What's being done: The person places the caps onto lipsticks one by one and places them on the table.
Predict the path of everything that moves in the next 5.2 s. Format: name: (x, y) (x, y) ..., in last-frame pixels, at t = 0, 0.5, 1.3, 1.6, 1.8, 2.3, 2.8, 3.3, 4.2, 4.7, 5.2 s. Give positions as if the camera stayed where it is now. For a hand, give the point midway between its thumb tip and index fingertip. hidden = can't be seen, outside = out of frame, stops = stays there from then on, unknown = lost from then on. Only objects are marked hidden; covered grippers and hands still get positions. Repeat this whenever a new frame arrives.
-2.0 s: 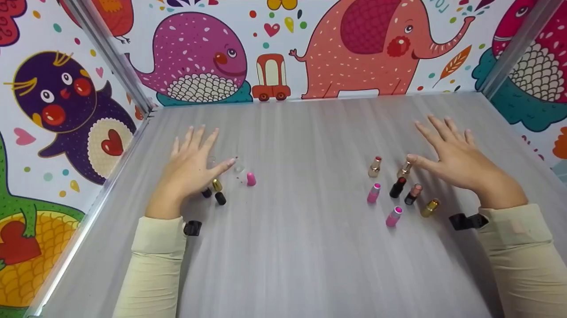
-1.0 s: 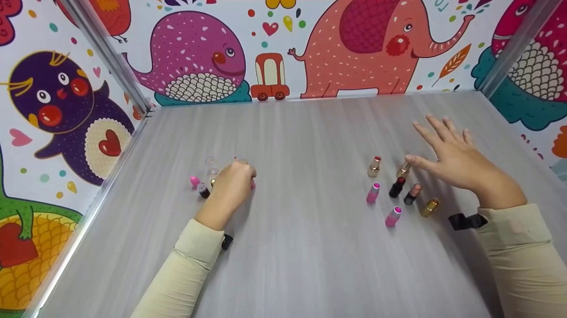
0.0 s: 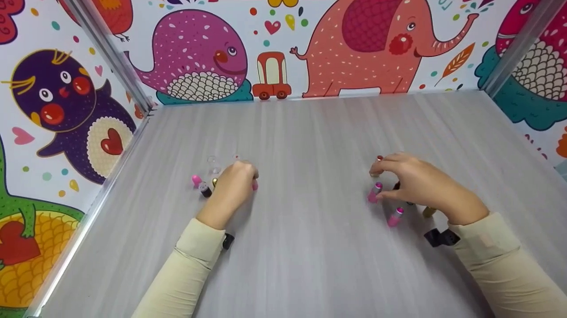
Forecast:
pink lipstick cap: (255, 184) (255, 184) (255, 184) (256, 184) (256, 184) (255, 184) (256, 184) (257, 185) (267, 163) (291, 141) (298, 163)
pink lipstick: (375, 193) (375, 193) (375, 192) (371, 197) (371, 197) (371, 186) (376, 174) (371, 172) (372, 169) (377, 156) (381, 172)
left hand: (252, 184) (251, 184) (251, 186) (251, 186) (250, 186) (251, 186) (250, 187) (252, 188) (270, 167) (290, 146) (296, 168)
right hand: (373, 193) (374, 197) (374, 201) (372, 204) (373, 204) (371, 193) (372, 185) (366, 181) (366, 178) (371, 166) (375, 182)

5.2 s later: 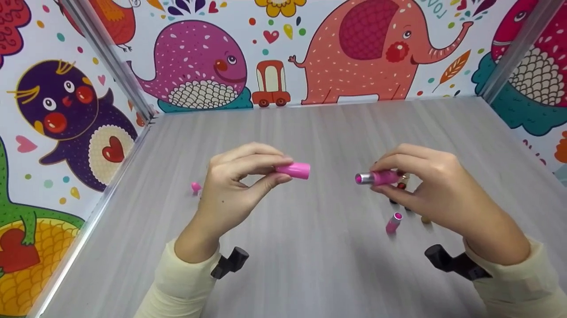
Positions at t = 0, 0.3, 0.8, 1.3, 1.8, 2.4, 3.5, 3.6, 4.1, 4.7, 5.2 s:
pink lipstick cap: (293, 170) (300, 168) (310, 173) (315, 177) (321, 182) (322, 184) (329, 190) (331, 191) (330, 189) stops
pink lipstick: (377, 178) (376, 175) (370, 172) (366, 176) (363, 179) (359, 182) (356, 189) (357, 189) (356, 190) (353, 187) (352, 188)
left hand: (292, 175) (298, 175) (309, 179) (316, 184) (321, 189) (322, 191) (330, 198) (331, 198) (330, 196) stops
right hand: (371, 188) (368, 184) (364, 180) (361, 183) (357, 187) (353, 190) (348, 197) stops

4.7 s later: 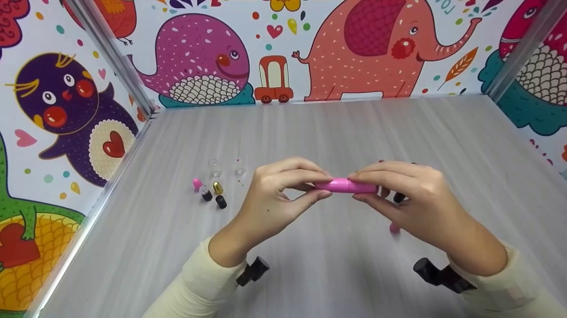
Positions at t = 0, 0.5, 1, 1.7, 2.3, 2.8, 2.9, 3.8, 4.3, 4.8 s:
pink lipstick cap: (332, 185) (332, 186) (332, 186) (333, 187) (327, 183) (295, 160) (282, 151) (253, 142) (255, 152) (258, 157)
pink lipstick: (359, 186) (358, 187) (358, 187) (359, 188) (354, 186) (324, 163) (310, 153) (262, 151) (259, 161) (260, 167)
left hand: (332, 192) (333, 193) (333, 193) (333, 196) (327, 189) (295, 166) (283, 157) (257, 141) (259, 152) (259, 157)
right hand: (352, 195) (351, 194) (351, 195) (351, 196) (349, 194) (354, 180) (356, 177) (371, 163) stops

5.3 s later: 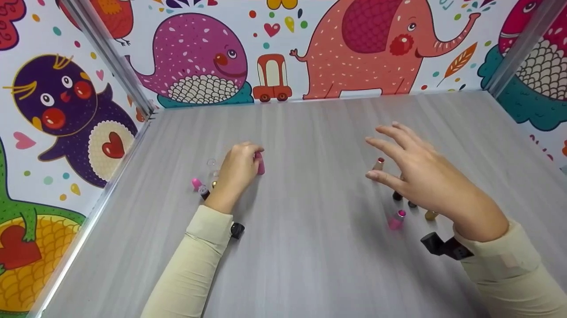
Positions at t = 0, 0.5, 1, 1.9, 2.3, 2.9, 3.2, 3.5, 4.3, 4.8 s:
left hand: (260, 158) (259, 157) (249, 150) (239, 165) stops

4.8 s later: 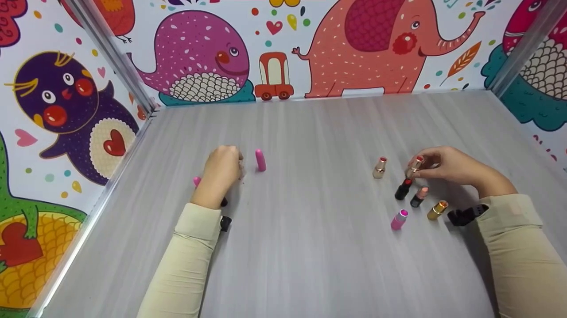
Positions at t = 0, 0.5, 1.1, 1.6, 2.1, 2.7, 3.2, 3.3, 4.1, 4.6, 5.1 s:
clear lipstick cap: (241, 167) (242, 167) (241, 168) (239, 165) (228, 150) (234, 138) (266, 143) (272, 144) (298, 157) (310, 165) (319, 174)
rose gold lipstick: (415, 166) (431, 149) (421, 147) (413, 149) (412, 149) (402, 153) (394, 158) (392, 159) (374, 166) (365, 170) (360, 173)
left hand: (239, 165) (239, 166) (239, 166) (238, 164) (229, 152) (231, 144) (259, 146) (264, 148) (291, 161) (304, 172) (313, 180)
right hand: (410, 177) (425, 163) (423, 159) (411, 161) (411, 161) (403, 165) (395, 168) (393, 170) (376, 178) (366, 182) (361, 184)

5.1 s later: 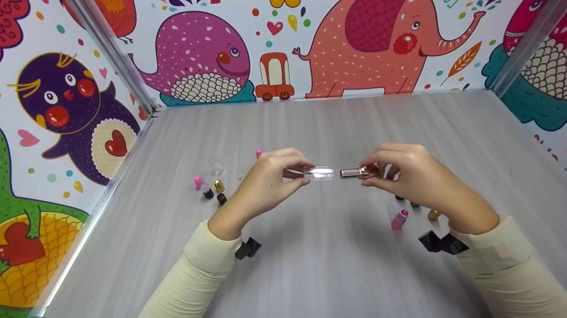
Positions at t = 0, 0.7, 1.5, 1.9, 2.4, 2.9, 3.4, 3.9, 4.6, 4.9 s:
clear lipstick cap: (319, 174) (325, 179) (331, 184) (328, 179) stops
rose gold lipstick: (360, 173) (356, 178) (349, 183) (345, 178) stops
left hand: (313, 180) (321, 186) (326, 191) (322, 186) (323, 183) (322, 186) (322, 186) (323, 187) (325, 189) (322, 184)
right hand: (361, 184) (355, 188) (350, 193) (348, 187) stops

